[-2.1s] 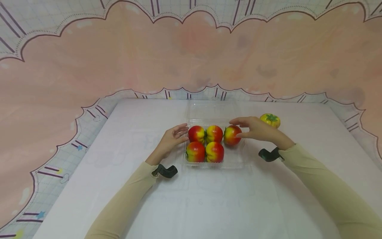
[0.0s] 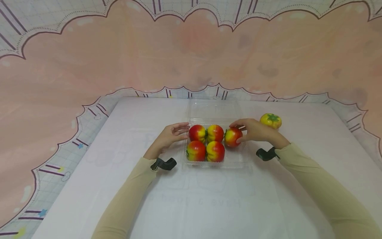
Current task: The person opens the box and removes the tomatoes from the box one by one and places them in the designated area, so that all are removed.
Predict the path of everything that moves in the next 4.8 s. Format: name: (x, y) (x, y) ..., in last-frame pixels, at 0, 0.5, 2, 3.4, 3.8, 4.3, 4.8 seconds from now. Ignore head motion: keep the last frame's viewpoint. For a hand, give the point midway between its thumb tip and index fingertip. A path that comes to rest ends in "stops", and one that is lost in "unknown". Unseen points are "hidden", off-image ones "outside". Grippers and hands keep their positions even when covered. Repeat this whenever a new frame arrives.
red and yellow tomato: (233, 137) (234, 138) (233, 140) (235, 134) (234, 131) (236, 126) (259, 112)
right hand: (229, 135) (229, 136) (230, 139) (234, 131) (235, 129) (237, 124) (260, 111)

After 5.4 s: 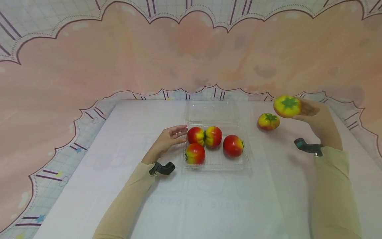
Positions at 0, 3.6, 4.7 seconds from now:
red and yellow tomato: (287, 106) (292, 121) (292, 121)

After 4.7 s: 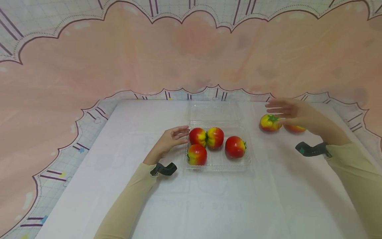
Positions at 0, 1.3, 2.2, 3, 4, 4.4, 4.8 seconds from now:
right hand: (265, 113) (233, 134) (231, 142) (228, 142) (226, 147) stops

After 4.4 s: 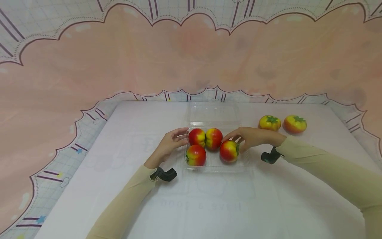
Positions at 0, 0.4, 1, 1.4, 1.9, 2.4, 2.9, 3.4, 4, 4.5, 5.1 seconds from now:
red and yellow tomato: (229, 151) (229, 153) (226, 154) (224, 156) (222, 157) (222, 157) (222, 158) (223, 159) (224, 157) (225, 156) (225, 154)

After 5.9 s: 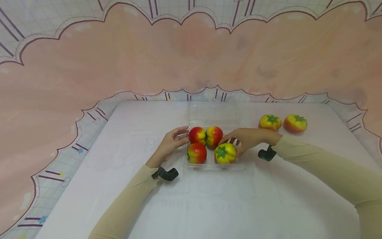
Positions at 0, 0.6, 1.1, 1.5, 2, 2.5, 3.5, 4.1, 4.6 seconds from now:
red and yellow tomato: (226, 153) (226, 153) (226, 153) (228, 149) (233, 142) (240, 134) (256, 118) (278, 110) (293, 110)
right hand: (223, 150) (221, 152) (223, 150) (224, 147) (229, 140) (237, 133) (255, 118) (277, 110) (293, 110)

